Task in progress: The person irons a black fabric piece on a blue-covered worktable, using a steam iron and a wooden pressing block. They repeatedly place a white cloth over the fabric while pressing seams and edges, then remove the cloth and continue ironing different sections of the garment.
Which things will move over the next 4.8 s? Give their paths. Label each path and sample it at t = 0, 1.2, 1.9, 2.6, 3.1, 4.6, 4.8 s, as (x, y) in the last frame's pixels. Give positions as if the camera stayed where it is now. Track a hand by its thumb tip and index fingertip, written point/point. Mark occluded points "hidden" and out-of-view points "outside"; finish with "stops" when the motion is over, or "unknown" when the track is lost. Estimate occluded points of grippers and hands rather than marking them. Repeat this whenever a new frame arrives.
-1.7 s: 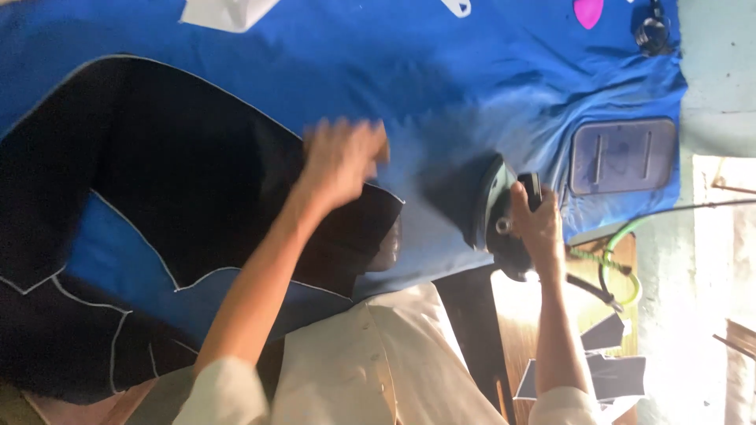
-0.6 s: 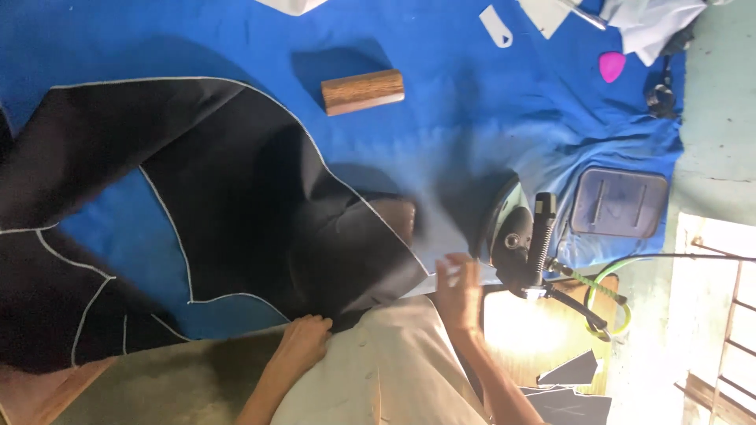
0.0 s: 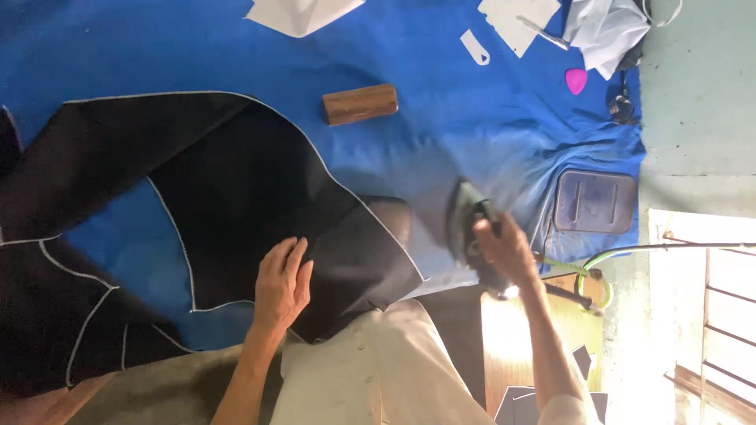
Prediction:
steam iron: (480, 236) (339, 201) (298, 221) (327, 240) (358, 255) (351, 204) (363, 226)
left hand: (311, 264)/(306, 242) (296, 254)/(278, 224) (242, 258)/(220, 230) (246, 257)/(228, 231) (278, 244)/(266, 219) (282, 252)/(281, 231) (277, 244)/(277, 223)
right hand: (475, 219)/(484, 231) (315, 149)/(344, 176) (244, 217)/(288, 219) (269, 243)/(306, 247) (316, 264)/(350, 257) (325, 158)/(352, 179) (343, 192)/(371, 212)

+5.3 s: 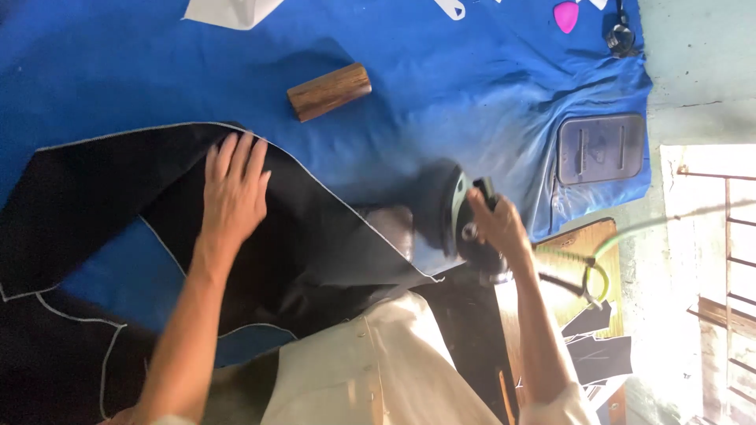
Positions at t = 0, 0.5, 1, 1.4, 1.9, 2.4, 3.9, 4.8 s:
steam iron: (475, 224) (502, 170) (502, 170) (497, 175) (384, 250) (349, 242) (319, 248) (424, 323)
black fabric piece with white edging: (254, 224) (250, 228) (287, 198) (265, 203) (264, 200) (254, 199) (256, 195) (267, 211)
left hand: (268, 172)/(264, 141) (275, 157)/(261, 156) (279, 156)/(272, 132) (231, 260)/(199, 260) (242, 238)/(226, 252) (231, 235)/(225, 251) (234, 236)/(225, 251) (345, 257)/(342, 241)
right hand: (465, 189)/(475, 226) (406, 278)/(426, 262) (497, 230)/(529, 217) (499, 141)/(521, 152) (351, 249)/(388, 245) (313, 223)/(350, 225) (267, 266)/(309, 258) (402, 353)/(421, 324)

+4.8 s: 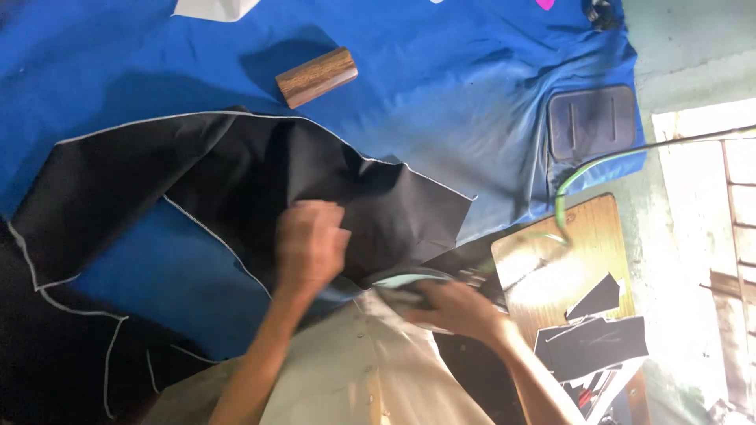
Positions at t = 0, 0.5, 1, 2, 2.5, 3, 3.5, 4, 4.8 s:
steam iron: (423, 295) (463, 263) (347, 203) (368, 238) (378, 249) (548, 184) (579, 129) stops
black fabric piece with white edging: (257, 183) (286, 210) (280, 203) (280, 203) (280, 203) (280, 203) (281, 211) (258, 165) (247, 143)
left hand: (338, 229)/(334, 213) (360, 270)/(366, 251) (265, 248)/(247, 231) (268, 240)/(255, 223) (259, 235)/(246, 219) (221, 175)/(193, 151) (248, 151)/(237, 114) (156, 96)/(150, 84) (275, 259)/(261, 234)
right hand: (401, 321)/(420, 296) (443, 276)/(466, 256) (304, 193)/(342, 199) (333, 258)/(363, 249) (348, 283)/(373, 267) (541, 150)/(538, 186) (602, 78)/(608, 104) (412, 193)/(426, 198) (361, 279)/(356, 253)

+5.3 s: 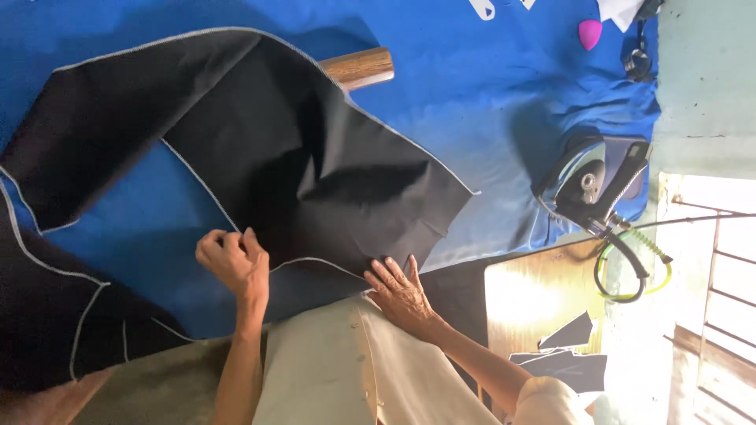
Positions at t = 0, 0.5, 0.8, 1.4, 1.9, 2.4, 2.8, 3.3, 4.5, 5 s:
steam iron: (591, 183) (588, 186) (588, 187) (379, 241) (358, 249) (286, 232) (271, 234) (273, 235) (383, 269) (366, 271)
black fabric piece with white edging: (266, 142) (265, 162) (261, 167) (254, 157) (252, 155) (232, 148) (237, 152) (235, 153) (257, 156) (254, 154)
left hand: (247, 230)/(243, 246) (234, 251)/(243, 259) (240, 253)/(246, 261) (246, 244)/(244, 253) (239, 243)/(244, 253) (228, 253)/(246, 259) (239, 250)/(248, 258) (237, 251)/(248, 266) stops
right hand: (367, 293)/(363, 274) (616, 166)/(655, 183) (632, 145)/(604, 168) (350, 231)/(382, 239) (320, 274)/(356, 260) (227, 267)/(278, 254) (209, 271)/(260, 255) (212, 276)/(262, 258) (356, 289)/(385, 284) (333, 303)/(362, 291)

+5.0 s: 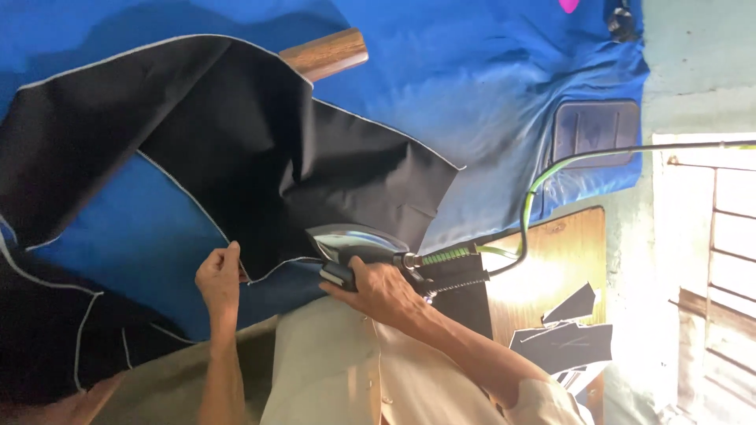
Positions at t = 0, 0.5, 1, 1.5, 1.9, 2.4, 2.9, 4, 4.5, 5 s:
steam iron: (360, 256) (410, 269) (472, 279) (394, 247) (337, 189) (356, 213) (430, 266) (564, 168) stops
black fabric piece with white edging: (236, 148) (236, 145) (233, 164) (234, 166) (238, 160) (246, 159) (272, 169) (182, 178) (230, 188) (209, 216)
left hand: (234, 247)/(241, 265) (252, 251)/(252, 266) (337, 260)/(332, 232) (286, 254)/(280, 232) (254, 244)/(244, 230) (246, 236)/(241, 223) (219, 104)/(190, 70) outside (90, 286)/(99, 278) (260, 277)/(260, 260)
right hand: (327, 290)/(356, 276) (399, 311)/(412, 288) (469, 267)/(484, 272) (363, 260)/(392, 248) (297, 156)/(332, 180) (318, 211)/(352, 213) (412, 262)/(435, 252) (350, 172)/(354, 157) (384, 237)/(364, 220) (353, 262)/(348, 249)

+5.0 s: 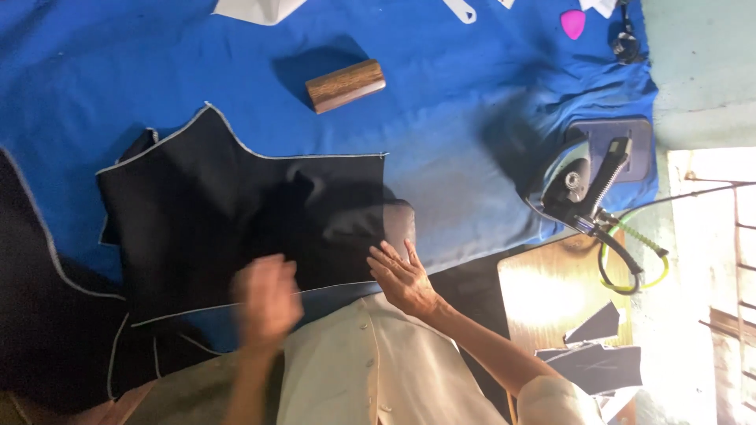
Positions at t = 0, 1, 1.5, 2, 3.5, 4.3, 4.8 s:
steam iron: (579, 184) (579, 184) (579, 184) (579, 184) (385, 262) (380, 250) (381, 251)
black fabric piece with white edging: (242, 224) (260, 198) stops
white cloth: (262, 9) outside (383, 312) (384, 264) (372, 230) (372, 223) (371, 222)
left hand: (285, 284)/(286, 267) (297, 30)/(289, 30) (365, 332)/(372, 312) (340, 257)/(339, 256) (362, 208)/(359, 192) (369, 200)/(358, 204) (369, 199)/(359, 202)
right hand: (372, 272)/(367, 259) (429, 241)/(425, 232) (381, 320)/(399, 313) (422, 254)/(431, 247) (366, 296)/(392, 281) (347, 284)/(376, 274) (354, 284)/(380, 276)

